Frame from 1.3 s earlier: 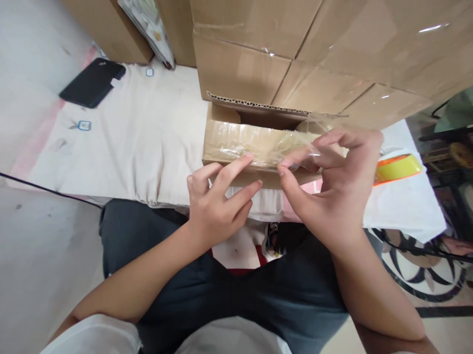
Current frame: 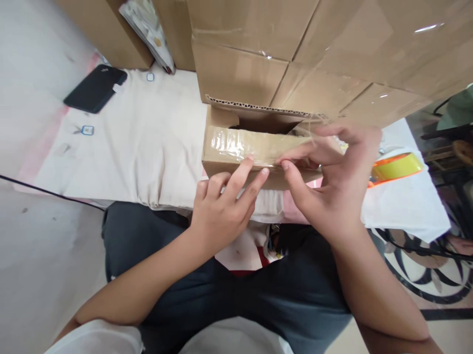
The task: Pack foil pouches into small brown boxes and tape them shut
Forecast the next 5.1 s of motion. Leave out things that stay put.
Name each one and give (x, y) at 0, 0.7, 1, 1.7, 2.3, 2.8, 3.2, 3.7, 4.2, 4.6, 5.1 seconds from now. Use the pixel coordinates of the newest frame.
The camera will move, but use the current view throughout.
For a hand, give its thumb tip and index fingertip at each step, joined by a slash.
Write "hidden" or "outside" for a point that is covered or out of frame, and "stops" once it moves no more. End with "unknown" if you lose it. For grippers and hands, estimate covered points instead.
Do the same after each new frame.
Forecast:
small brown cardboard box: (262, 147) (285, 155) (276, 165) (273, 174) (272, 173) (269, 164) (265, 163) (265, 169) (280, 160) (282, 152) (280, 149)
strip of clear tape: (303, 144) (322, 157) (346, 168) (360, 189) (343, 164) (296, 152) (285, 150) (292, 152) (315, 151) stops
left hand: (252, 197)/(269, 171) (272, 153)/(270, 77) (260, 167)/(260, 120) (259, 174)/(257, 144) (254, 169)/(256, 140) (255, 171)/(254, 142) (255, 172)/(257, 143) (269, 179)/(296, 160) (264, 176)/(297, 161) (262, 165)/(295, 149) (260, 165)/(292, 149)
right hand: (283, 167)/(310, 139) (303, 168)/(309, 137) (296, 171)/(303, 129) (297, 157)/(299, 126) (291, 119)/(288, 112) (278, 125)/(277, 125) (273, 116)/(272, 121) (272, 114)/(276, 116) (412, 132)/(402, 134) (374, 138)/(369, 139) (368, 142)/(367, 142)

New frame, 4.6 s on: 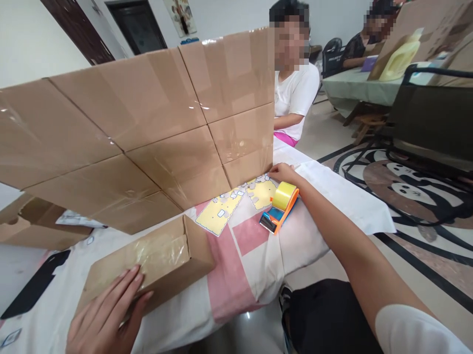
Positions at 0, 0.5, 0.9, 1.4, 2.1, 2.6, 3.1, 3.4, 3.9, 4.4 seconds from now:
small brown cardboard box: (150, 268) (146, 269) (146, 269) (140, 273) (148, 277) (152, 271) (154, 274) (153, 278) stops
small white and blue sticker: (269, 174) (268, 177) (270, 176) (275, 171) (214, 245) (206, 255) (203, 259) (203, 261) (205, 265) (198, 283)
left hand: (144, 289)/(139, 273) (146, 287)/(139, 273) (146, 286)/(140, 271) (146, 284)/(139, 270) (140, 306)/(142, 286) (141, 304)/(142, 286) (150, 303)/(142, 288) (153, 303)/(139, 292) (162, 303)/(139, 293) (197, 298)/(163, 295)
right hand: (271, 174)/(270, 176) (269, 180)/(270, 178) (271, 174)/(270, 175) (274, 169)/(277, 173) (213, 251)/(216, 250) (203, 260)/(209, 259) (201, 264)/(203, 248) (202, 266)/(202, 252) (203, 271)/(204, 256) (200, 282)/(215, 261)

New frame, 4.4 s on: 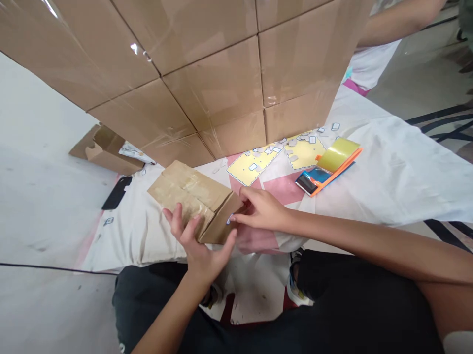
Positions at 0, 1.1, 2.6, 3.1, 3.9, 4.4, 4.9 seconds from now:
small brown cardboard box: (196, 201) (197, 203) outside (427, 50) (287, 96) stops
small brown cardboard box: (103, 151) (103, 151) (103, 151) (103, 151) (101, 150) (102, 141) (29, 194)
white foil pouch: (135, 152) (135, 152) (135, 152) (135, 152) (135, 152) (132, 149) (85, 198)
left hand: (229, 229)/(203, 218) (228, 223)/(204, 226) outside (423, 82)/(429, 61) (118, 160)/(91, 167) (127, 156)/(90, 149) (87, 223)/(19, 225)
right hand: (232, 219)/(247, 206) (234, 222)/(240, 213) outside outside (143, 173)/(136, 172) (136, 173)/(134, 159) (110, 235)/(84, 232)

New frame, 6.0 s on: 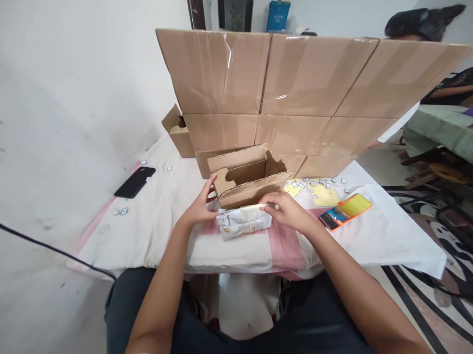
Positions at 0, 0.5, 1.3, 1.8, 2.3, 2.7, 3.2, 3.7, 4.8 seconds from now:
small brown cardboard box: (248, 179) (248, 176) (274, 214) (279, 218) (269, 207) (274, 207) (284, 225) (278, 218) (322, 210)
white foil pouch: (245, 220) (258, 204) (338, 134) (288, 179) (267, 216) (268, 212) (277, 220) (274, 216) (294, 221)
left hand: (226, 213)/(216, 174) (227, 218)/(223, 181) (255, 229)/(258, 209) (262, 246)/(263, 211) (242, 219)/(230, 220) (238, 216)/(232, 217) (237, 227)/(231, 228) (238, 221)/(233, 220) (237, 225)/(247, 202)
right hand: (263, 207)/(261, 211) (293, 190)/(293, 189) (361, 168)/(363, 170) (321, 176)/(320, 175) (294, 208)/(292, 217) (293, 204)/(293, 214) (310, 219)/(315, 229) (307, 217)/(311, 226) (338, 198)/(331, 196)

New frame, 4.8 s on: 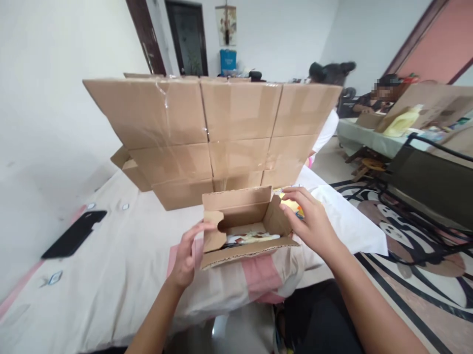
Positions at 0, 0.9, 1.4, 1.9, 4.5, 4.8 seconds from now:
small brown cardboard box: (244, 229) (242, 232) (244, 237) (246, 240) (251, 227) (251, 227)
left hand: (194, 259)/(205, 229) (206, 236)/(198, 211) (207, 238)/(218, 229) (226, 254)/(227, 233) (234, 247)/(239, 222) (235, 246)/(241, 222)
right hand: (282, 207)/(278, 205) (280, 215)/(276, 209) (269, 234)/(261, 220) (269, 255)/(261, 221) unknown

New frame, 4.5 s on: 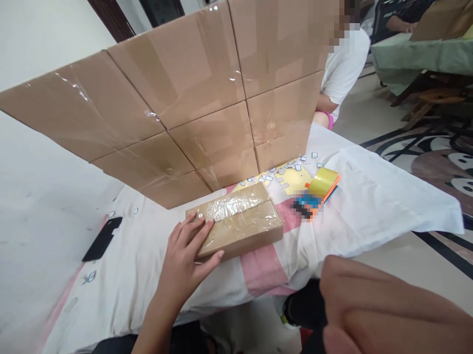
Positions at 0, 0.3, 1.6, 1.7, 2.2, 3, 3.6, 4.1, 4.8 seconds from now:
small brown cardboard box: (235, 222) (234, 222) (233, 223) (234, 224) (233, 223) (234, 223) (234, 223) (235, 222) (227, 232)
left hand: (217, 247)/(214, 220) (218, 245)/(216, 219) (219, 245)/(215, 221) (219, 246)/(215, 221) (219, 247)/(215, 221) (220, 246)/(216, 221) (219, 246)/(216, 220) (220, 245)/(217, 220) (297, 281)/(309, 269)

